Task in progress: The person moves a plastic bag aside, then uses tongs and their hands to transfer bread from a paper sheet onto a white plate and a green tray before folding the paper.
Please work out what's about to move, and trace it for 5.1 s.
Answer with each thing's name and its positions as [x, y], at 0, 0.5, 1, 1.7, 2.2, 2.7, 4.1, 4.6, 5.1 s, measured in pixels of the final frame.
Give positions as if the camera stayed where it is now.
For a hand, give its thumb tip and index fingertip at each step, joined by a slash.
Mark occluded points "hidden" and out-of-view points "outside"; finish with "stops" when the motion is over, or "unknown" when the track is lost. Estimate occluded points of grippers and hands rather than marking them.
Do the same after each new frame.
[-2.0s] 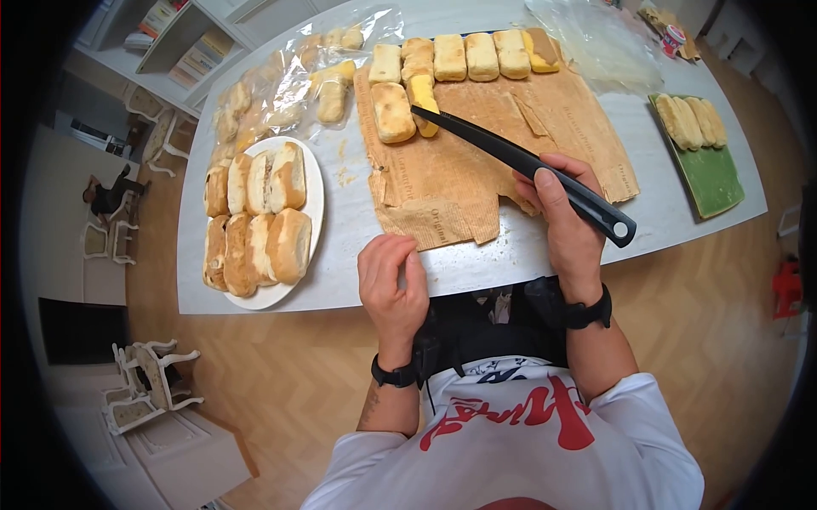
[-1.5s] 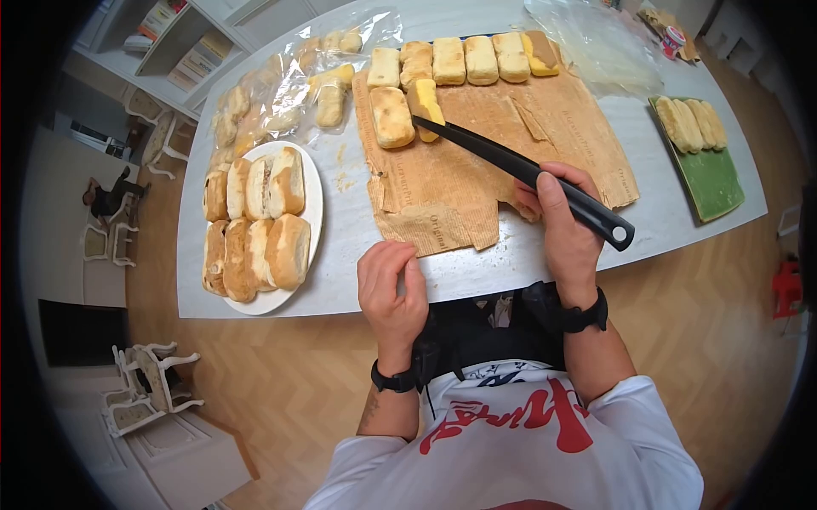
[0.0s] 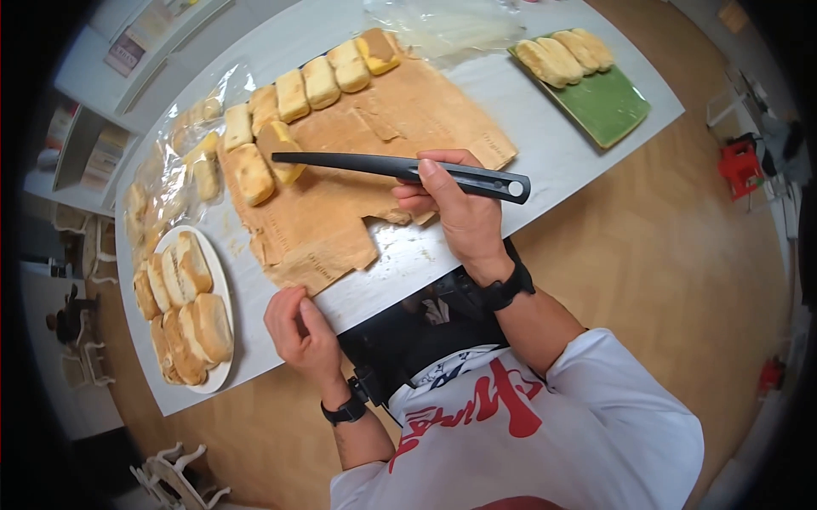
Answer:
black tongs: [402, 167] [488, 151] [623, 147] [654, 151] [649, 149] [651, 148] [683, 155] [667, 148] [655, 152]
yellow cake with brown top: [281, 152] [339, 127] [530, 86] [586, 97] [578, 102] [580, 105] [596, 104] stops
right hand: [429, 162]/[422, 157] [546, 155]/[528, 147] [669, 173]/[654, 164] [688, 172]/[676, 165] [683, 167]/[672, 161] [683, 160]/[671, 159] [719, 159]/[707, 166] [697, 165]/[688, 157] [685, 173]/[674, 164]

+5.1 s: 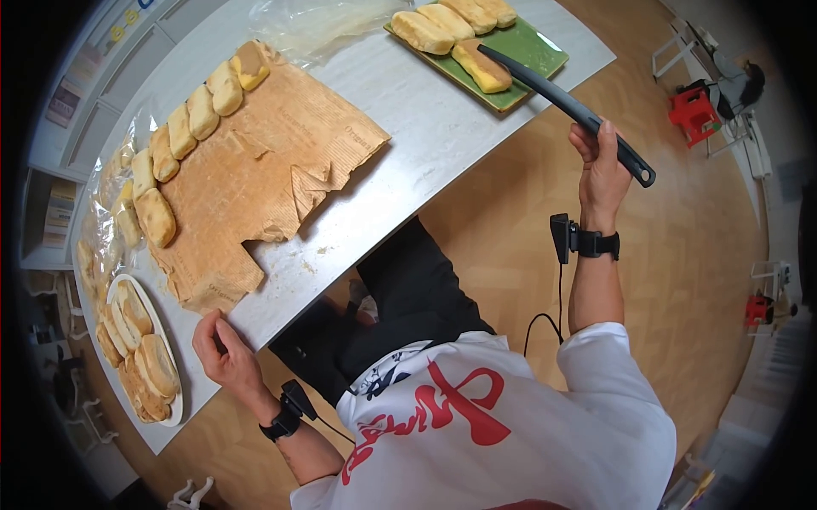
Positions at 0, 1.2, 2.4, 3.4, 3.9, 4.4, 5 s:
black tongs: [569, 106] [554, 115] [527, 88] [391, 72] [280, 120] [223, 199] [199, 215]
left hand: [218, 322]/[215, 313] [218, 323]/[215, 314] [215, 327]/[212, 318] [213, 333]/[208, 325] [212, 335]/[202, 330] unknown
right hand: [610, 124]/[597, 116] [596, 137]/[583, 128] [559, 58]/[552, 50] [354, 101]/[370, 77] [319, 98]/[312, 98] [232, 179]/[232, 188] [202, 206]/[208, 199]

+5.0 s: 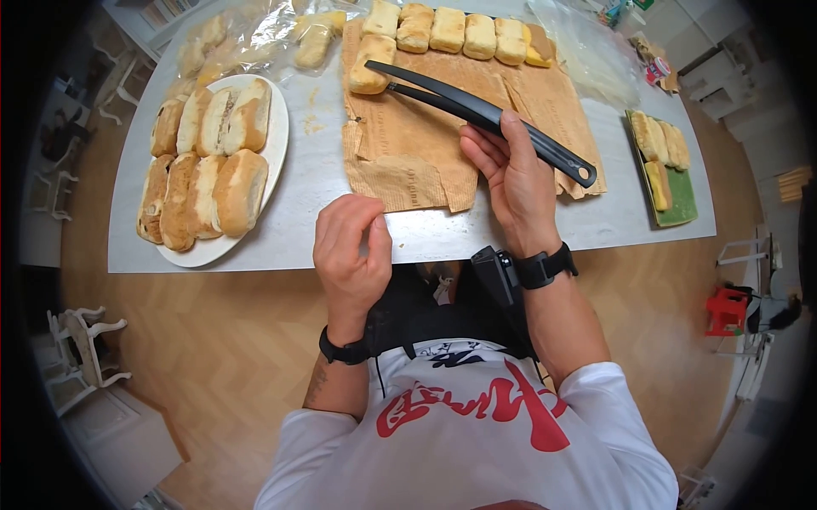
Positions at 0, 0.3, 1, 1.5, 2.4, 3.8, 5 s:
black tongs: [483, 113] [490, 116] [659, 189] [719, 259] [712, 252] [693, 245] [694, 242]
golden toasted bread roll: [371, 65] [374, 65] [601, 90] [710, 190] [684, 199] [675, 191] [672, 189]
right hand: [511, 115]/[495, 111] [523, 121]/[508, 115] [681, 218]/[671, 205] [729, 282]/[725, 269] [726, 264]/[719, 256] [702, 261]/[698, 252] [703, 259]/[698, 251]

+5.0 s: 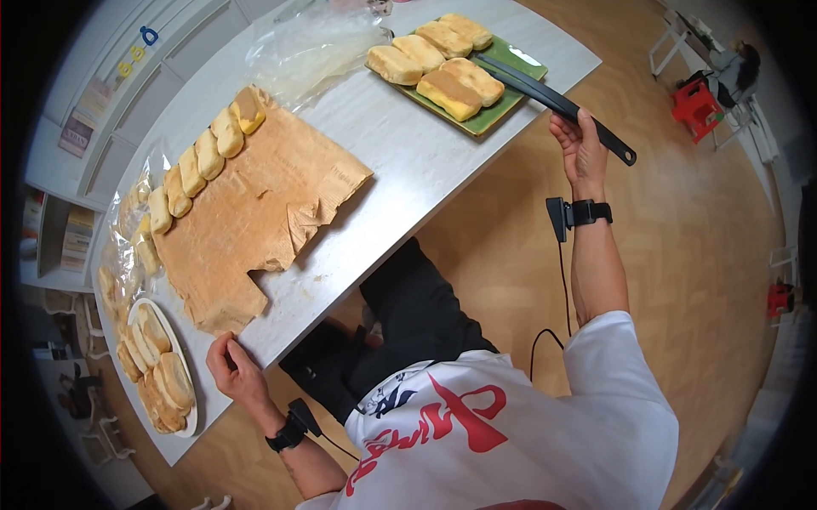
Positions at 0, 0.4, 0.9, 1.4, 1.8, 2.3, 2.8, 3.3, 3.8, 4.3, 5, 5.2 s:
black tongs: [557, 102] [551, 108] [551, 112] [526, 156] [538, 158] [360, 123] [322, 104] [307, 104] [296, 105] [301, 102] [302, 109] [311, 105]
left hand: [229, 343]/[228, 336] [228, 343]/[228, 336] [229, 344]/[228, 337] [229, 342]/[229, 336] [230, 346]/[229, 340] [224, 351]/[221, 345] [223, 353]/[219, 345] [225, 353]/[217, 345] [239, 347]/[213, 324] stops
right hand: [583, 110]/[572, 106] [575, 117]/[565, 113] [574, 124]/[565, 117] [520, 163]/[531, 154] [528, 161]/[543, 153] [386, 115]/[384, 117] [326, 96]/[330, 98] [308, 98]/[315, 100] [294, 101]/[300, 95] [305, 98]/[307, 94] [306, 102]/[310, 103] [318, 95]/[321, 95]

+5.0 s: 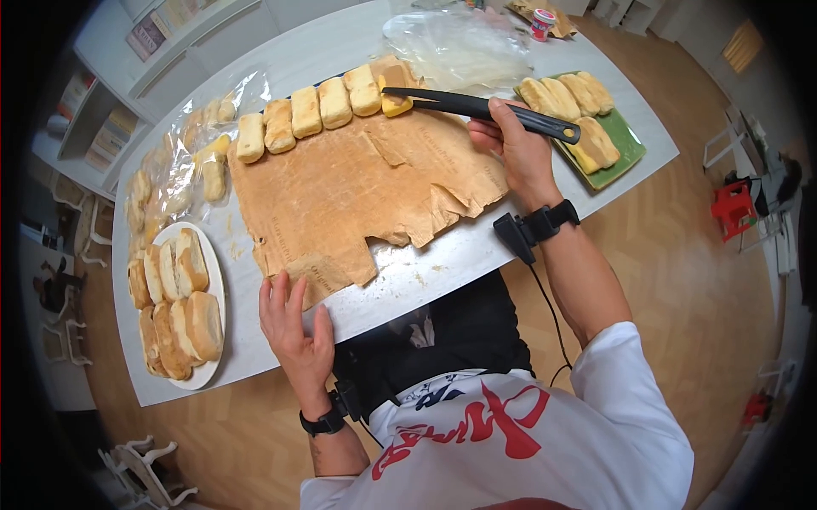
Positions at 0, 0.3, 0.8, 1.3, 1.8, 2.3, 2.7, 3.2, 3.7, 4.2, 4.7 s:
black tongs: [483, 107] [496, 108] [519, 124] [604, 143] [679, 192] [673, 191] [668, 189] [661, 206] [660, 198] [660, 182] [660, 185]
yellow cake with brown top: [394, 92] [403, 88] [405, 93] [506, 87] [631, 132] [621, 142] [615, 141] [615, 139] stops
right hand: [494, 104]/[488, 105] [511, 104]/[504, 104] [541, 121]/[528, 116] [636, 158]/[622, 148] [698, 208]/[691, 199] [690, 202]/[683, 195] [686, 199]/[679, 192] [674, 219]/[669, 212] [674, 212]/[668, 206] [670, 194]/[666, 187] [671, 198]/[665, 192]

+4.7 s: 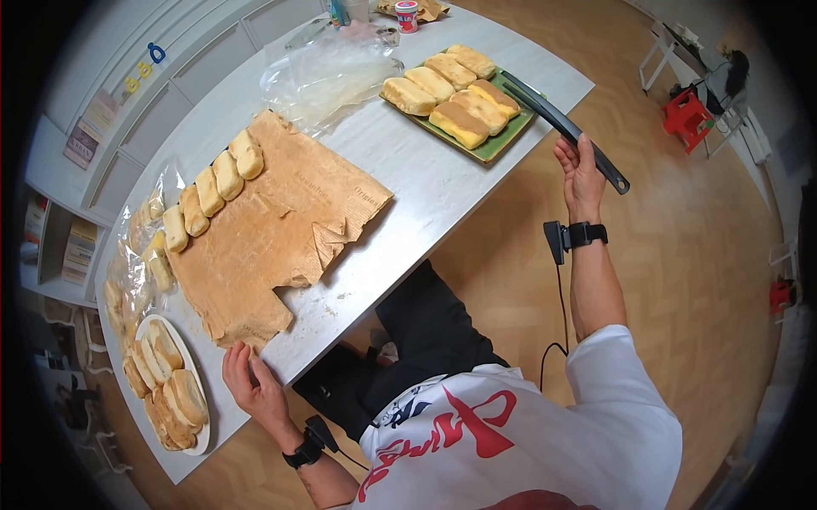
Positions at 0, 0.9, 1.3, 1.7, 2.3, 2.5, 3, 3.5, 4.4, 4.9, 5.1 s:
black tongs: [567, 127] [469, 127] [347, 138] [318, 143] [305, 148] [306, 151] [351, 153] [340, 165] [376, 159] [483, 129] [543, 118]
pale bread roll: [246, 154] [246, 154] [246, 154] [246, 154] [246, 156] [246, 155] [272, 166] [268, 169] [286, 158] [373, 103] [448, 83]
right hand: [584, 137]/[577, 133] [511, 133]/[497, 129] [365, 125]/[361, 129] [319, 134]/[324, 134] [304, 143]/[311, 143] [308, 145]/[312, 141] [362, 147]/[363, 140] [353, 156]/[353, 157] [408, 150]/[399, 149] [527, 134]/[512, 133] [583, 132]/[566, 128]

